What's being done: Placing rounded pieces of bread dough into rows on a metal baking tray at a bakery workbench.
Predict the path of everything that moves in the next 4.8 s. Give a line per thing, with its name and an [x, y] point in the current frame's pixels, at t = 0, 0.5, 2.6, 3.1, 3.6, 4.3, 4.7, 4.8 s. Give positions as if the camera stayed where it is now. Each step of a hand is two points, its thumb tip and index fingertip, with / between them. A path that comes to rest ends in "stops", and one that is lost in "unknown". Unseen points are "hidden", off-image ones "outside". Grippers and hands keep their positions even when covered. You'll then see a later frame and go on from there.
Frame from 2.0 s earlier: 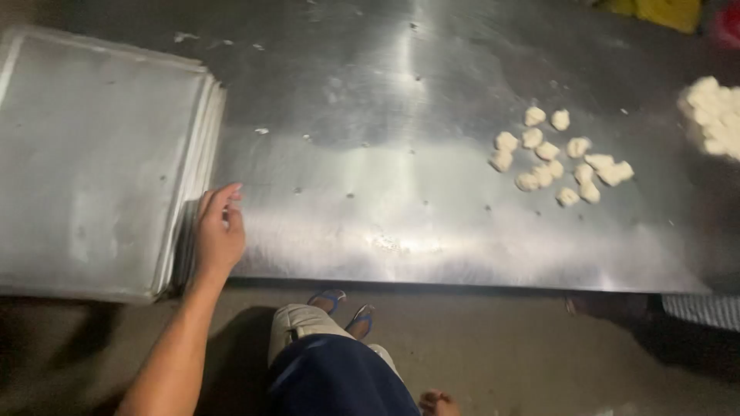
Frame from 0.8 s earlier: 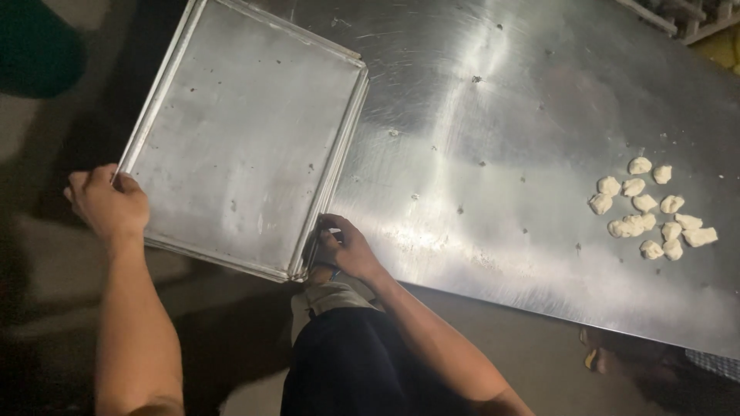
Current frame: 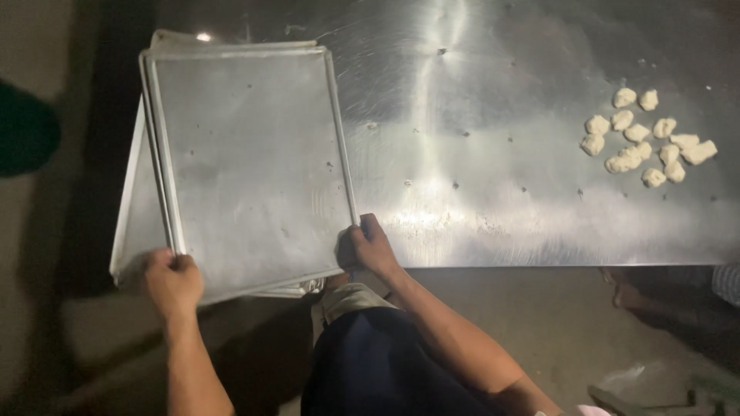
small stack of metal baking trays: [252, 168] [343, 189] [375, 170] [347, 177] stops
piece of bread dough: [653, 178] [653, 178] [653, 178] [653, 178] [653, 178] [653, 178] [538, 190] [529, 204]
left hand: [184, 260]/[177, 255] [289, 273]/[279, 265] [456, 280]/[470, 258] [438, 263]/[450, 246] [442, 260]/[450, 241] [512, 239]/[534, 238] [479, 292]/[475, 281] [479, 298]/[474, 288]
right hand: [355, 227]/[358, 225] [449, 249]/[445, 247] outside unknown

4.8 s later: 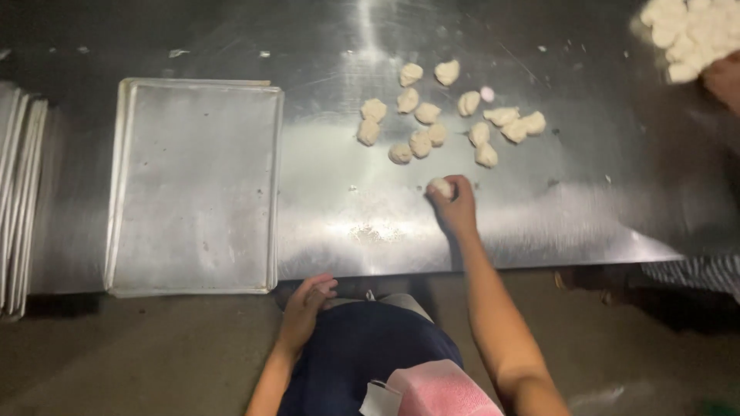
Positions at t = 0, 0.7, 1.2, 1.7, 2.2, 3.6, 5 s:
piece of bread dough: [441, 190] [435, 220] [424, 200] [397, 244] [400, 215] [431, 240] [429, 232]
piece of bread dough: [400, 154] [393, 167] [302, 213] [311, 246] [293, 219] [316, 236] [349, 212]
left hand: [325, 286]/[331, 276] [400, 172]/[393, 161] [317, 207]/[308, 197] [325, 244]/[324, 232] [308, 209]/[305, 205] [326, 237]/[328, 228] [361, 215]/[352, 191]
right hand: [431, 189]/[448, 182] [428, 227]/[441, 214] [404, 200]/[416, 189] [386, 243]/[384, 232] [388, 214]/[391, 206] [418, 244]/[416, 234] [419, 237]/[422, 216]

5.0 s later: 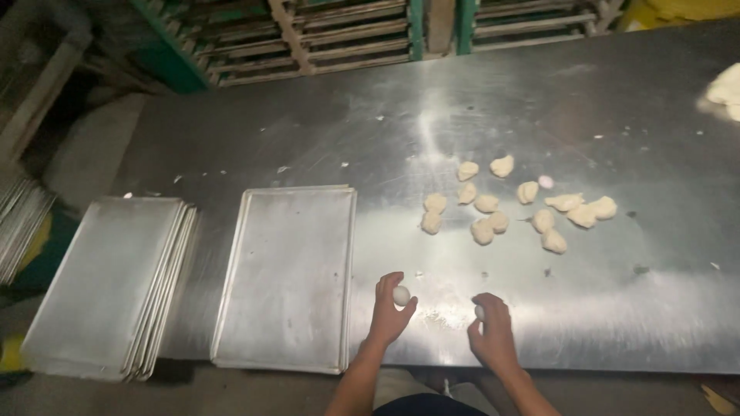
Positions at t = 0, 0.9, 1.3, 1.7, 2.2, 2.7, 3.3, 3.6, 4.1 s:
small stack of metal baking trays: [289, 274] [289, 274] [289, 274] [289, 274] [289, 274] [287, 289] [290, 264] stops
piece of bread dough: [482, 312] [477, 304] [386, 294] [284, 257] [280, 250] stops
piece of bread dough: [400, 296] [270, 231] [282, 225] stops
piece of bread dough: [431, 222] [431, 222] [431, 222] [431, 222] [431, 222] [431, 222] [432, 224] [431, 248] [466, 296]
left hand: [414, 299]/[403, 277] [286, 234]/[270, 225] [285, 247]/[265, 230] [254, 366]/[249, 351] [232, 332]/[218, 317] [238, 312]/[237, 302] [272, 319]/[269, 311] [406, 317]/[395, 289] [430, 208]/[422, 188]
right hand: [475, 319]/[473, 297] [468, 300]/[482, 295] [378, 293]/[393, 283] [273, 265]/[285, 249] [289, 273]/[302, 246] [356, 294]/[363, 285] [420, 228]/[443, 213] [422, 250]/[435, 245] [465, 307]/[474, 287]

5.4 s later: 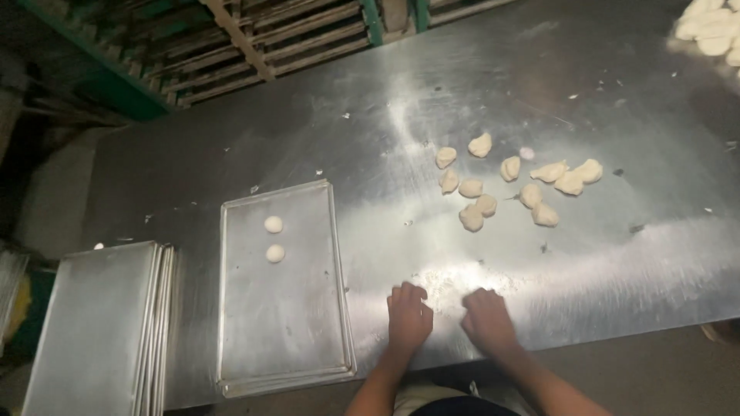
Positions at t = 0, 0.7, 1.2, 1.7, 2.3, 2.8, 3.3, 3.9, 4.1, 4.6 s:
piece of bread dough: [483, 310] [469, 290] [527, 309] [468, 302] [456, 295] [478, 331] [486, 336] [447, 341] [328, 342] [233, 321]
piece of bread dough: [410, 307] [412, 281] [369, 315] [409, 295] [401, 292] [404, 330] [393, 339] [364, 364] [322, 400] outside
left hand: [422, 308]/[421, 298] [424, 278]/[421, 272] [381, 310]/[380, 304] [418, 292]/[417, 283] [405, 285]/[400, 276] [409, 326]/[406, 316] [405, 335]/[394, 316] [372, 368]/[360, 353] [333, 405]/[321, 386] outside
right hand: [472, 318]/[468, 308] [457, 297]/[456, 284] [512, 313]/[508, 300] [458, 308]/[454, 296] [451, 292]/[448, 279] [472, 332]/[465, 319] [485, 337]/[477, 319] [438, 338]/[451, 321] [329, 342]/[334, 324] [236, 326]/[240, 310]

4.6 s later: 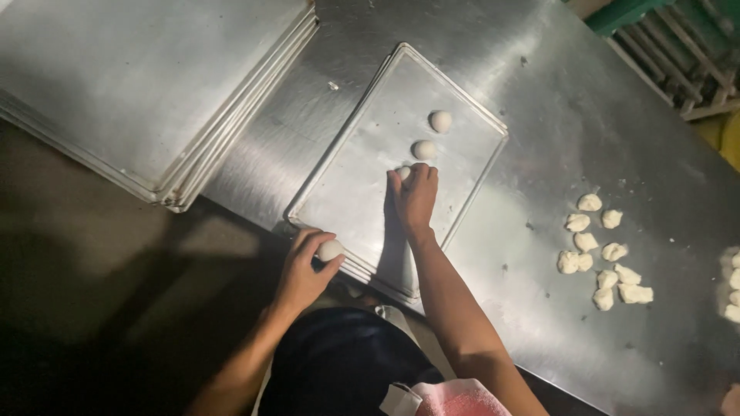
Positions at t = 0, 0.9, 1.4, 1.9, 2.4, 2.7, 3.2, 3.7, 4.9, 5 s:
piece of bread dough: [405, 174] [416, 187] stops
piece of bread dough: [330, 250] [413, 211] [431, 217] [480, 252] stops
piece of bread dough: [568, 262] [568, 262] [568, 262] [568, 262] [575, 245] [539, 274] [506, 282] [497, 269] [503, 243] [495, 253]
piece of bread dough: [584, 262] [584, 262] [584, 262] [584, 262] [587, 245] [547, 279] [515, 283] [513, 277] [537, 269] [524, 279]
left hand: [342, 258]/[333, 238] [411, 221]/[403, 201] [423, 219]/[403, 203] [506, 295]/[515, 264] [508, 283]/[519, 262] [512, 285]/[523, 264] [527, 315]/[535, 300] [520, 290]/[517, 277] [543, 259]/[547, 253] [534, 269]/[540, 264]
right hand: [391, 176]/[411, 168] [514, 315]/[527, 306] [519, 314]/[539, 307] [563, 305]/[578, 296] [590, 254]/[624, 257] [565, 286]/[579, 287] [540, 313]/[552, 289] [546, 300]/[548, 287] [558, 272]/[569, 267] [548, 283]/[558, 276]

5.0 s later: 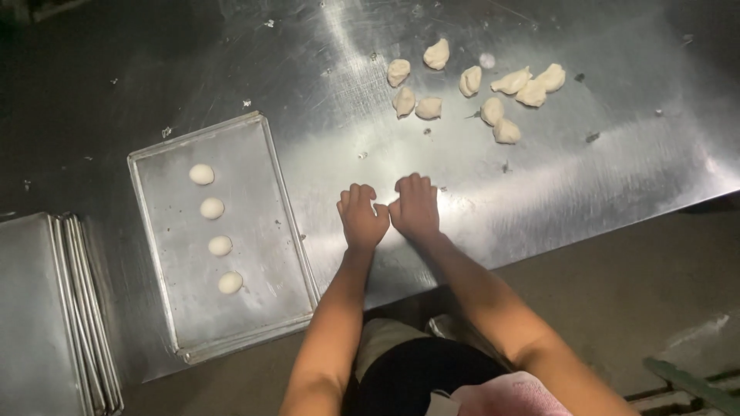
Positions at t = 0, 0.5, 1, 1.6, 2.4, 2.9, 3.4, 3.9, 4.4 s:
piece of bread dough: [365, 208] [339, 270] [348, 205] [336, 257] [340, 257] [368, 237] [322, 268] [345, 273] [335, 276]
piece of bread dough: [413, 201] [475, 242] [425, 182] [463, 220] [468, 207] [418, 210] [445, 234] [410, 255] [425, 253]
left hand: [376, 204]/[374, 197] [350, 260]/[347, 253] [355, 198]/[351, 194] [351, 252]/[343, 245] [353, 248]/[348, 240] [378, 230]/[370, 218] [343, 255]/[334, 246] [360, 264]/[352, 253] [352, 269]/[336, 255]
right hand: [398, 202]/[399, 189] [454, 242]/[455, 230] [413, 186]/[411, 176] [447, 222]/[443, 212] [454, 211]/[449, 202] [407, 211]/[403, 199] [433, 229]/[425, 221] [403, 250]/[397, 241] [429, 245]/[426, 233]

